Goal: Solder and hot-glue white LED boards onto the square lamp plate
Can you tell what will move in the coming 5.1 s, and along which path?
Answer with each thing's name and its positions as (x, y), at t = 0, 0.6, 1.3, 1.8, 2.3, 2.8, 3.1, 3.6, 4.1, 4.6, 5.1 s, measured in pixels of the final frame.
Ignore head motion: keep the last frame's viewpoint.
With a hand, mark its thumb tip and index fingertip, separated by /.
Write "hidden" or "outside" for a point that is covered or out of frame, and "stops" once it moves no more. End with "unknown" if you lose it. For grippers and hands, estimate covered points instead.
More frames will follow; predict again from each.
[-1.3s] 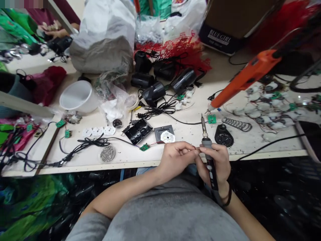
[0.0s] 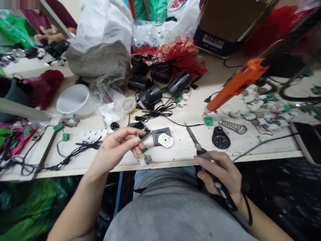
black and grey soldering iron: (212, 170) (170, 153) (173, 155) (174, 155) (174, 154) (199, 170) (203, 179) (196, 176) (195, 176) (198, 179) (248, 179)
small green circuit board: (144, 150) hidden hidden (134, 150) stops
left hand: (146, 138)/(146, 133) (159, 153)/(156, 152) (157, 149)/(158, 153) (163, 154)/(160, 156) (163, 153)/(161, 154) (159, 147)/(160, 149) stops
right hand: (200, 167)/(195, 161) (158, 148)/(153, 143) (163, 150)/(159, 143) (164, 150)/(159, 144) (162, 150)/(161, 143) (184, 158)/(176, 150) (185, 166)/(177, 159) (179, 161)/(172, 156) (179, 162)/(172, 156) (183, 165)/(175, 160) (225, 157)/(222, 150)

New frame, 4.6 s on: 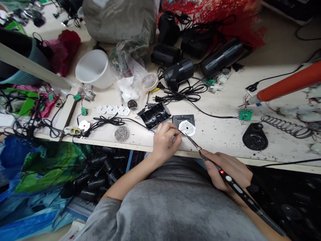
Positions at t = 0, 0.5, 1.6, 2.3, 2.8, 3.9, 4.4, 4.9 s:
black and grey soldering iron: (228, 178) (295, 192) (278, 192) (222, 177) (219, 175) (197, 139) (196, 149) (197, 139)
white LED board: (187, 128) (187, 128) (187, 128) (187, 128) (187, 128) (186, 130) (179, 134) (181, 127)
small green circuit board: (158, 133) (158, 133) (158, 133) (158, 133) (158, 133) (159, 135) (150, 134) (156, 125)
bundled black power cord: (108, 120) (108, 120) (108, 120) (108, 120) (108, 120) (104, 121) (116, 125) (114, 119)
left hand: (179, 132)/(180, 135) (180, 133)/(181, 134) (181, 134)/(183, 135) (181, 134)/(182, 135) (181, 134)/(182, 135) (121, 121)/(130, 116) (110, 122)/(115, 122) (113, 116)/(119, 120)
right hand: (207, 159)/(201, 152) (262, 160)/(262, 151) (248, 166)/(249, 156) (202, 156)/(198, 148) (200, 155)/(197, 148) (184, 135)/(186, 124) (181, 138)/(184, 128) (183, 132)/(181, 123)

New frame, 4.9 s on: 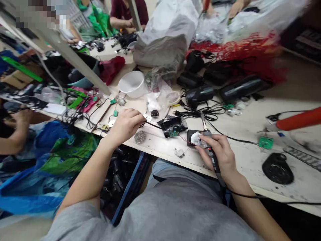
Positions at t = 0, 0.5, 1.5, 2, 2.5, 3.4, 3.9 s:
black and grey soldering iron: (212, 153) (213, 160) outside outside outside stops
white LED board: (198, 139) (200, 147) (196, 136) (195, 138) (199, 139) (202, 144) (201, 145)
small round silver motor: (180, 153) (180, 153) (194, 153) (194, 153) (201, 157) (216, 145) (212, 142)
small green circuit board: (174, 134) (170, 147) (180, 156) stops
left hand: (142, 119)/(145, 123) (143, 126)/(145, 130) (201, 138)/(195, 130) (197, 138)/(193, 133) (199, 136)/(195, 133) (197, 138)/(201, 136) (197, 137)/(197, 139)
right hand: (199, 145)/(199, 136) (201, 153)/(200, 144) outside outside (197, 159)/(199, 154) (213, 146)/(214, 141) (208, 144)/(208, 138)

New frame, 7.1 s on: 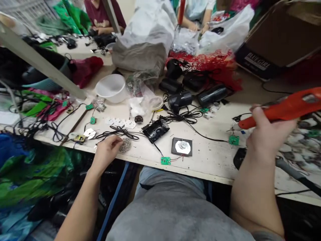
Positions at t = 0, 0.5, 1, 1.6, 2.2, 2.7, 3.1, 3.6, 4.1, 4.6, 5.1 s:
orange electric screwdriver: (286, 109) (272, 129) (244, 170) (240, 160) (238, 156) (249, 152) (255, 134) (250, 137) (246, 139) (245, 151) (222, 138)
left hand: (122, 141)/(121, 142) (118, 138)/(121, 139) (176, 154)/(179, 153) (180, 157)/(176, 157) (180, 157)/(179, 156) (179, 153)/(181, 148) (185, 148)/(180, 153) (185, 148)/(182, 153) (182, 147)/(180, 149) (181, 143)/(177, 150) (183, 152)/(174, 137)

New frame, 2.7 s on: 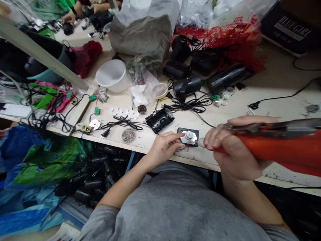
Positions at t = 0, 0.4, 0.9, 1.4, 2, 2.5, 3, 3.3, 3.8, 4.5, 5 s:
orange electric screwdriver: (276, 144) (286, 122) (280, 126) (274, 129) (278, 144) (241, 128) (223, 120) (217, 117) (265, 105) (258, 120) (261, 128)
left hand: (185, 143)/(187, 138) (190, 139)/(185, 143) (191, 138)/(188, 143) (187, 137)/(185, 139) (187, 133)/(182, 140) (189, 142)/(179, 127) (187, 140)/(188, 129) (187, 141)/(187, 130) (190, 139)/(193, 128) (192, 139)/(194, 133) (189, 139)/(194, 133)
right hand: (224, 135)/(227, 130) (242, 126)/(233, 111) unknown

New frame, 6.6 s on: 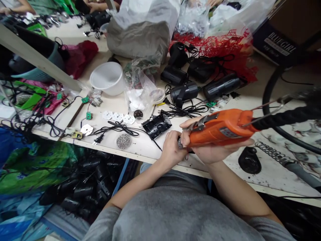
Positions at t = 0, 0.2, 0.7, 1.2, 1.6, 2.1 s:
orange electric screwdriver: (218, 129) (218, 131) (204, 126) (193, 120) (185, 115) (273, 140)
small round silver motor: (180, 143) (181, 143) hidden hidden hidden (187, 143)
right hand: (275, 134)/(190, 135) (266, 140)/(191, 137) (236, 132)/(178, 133) unknown

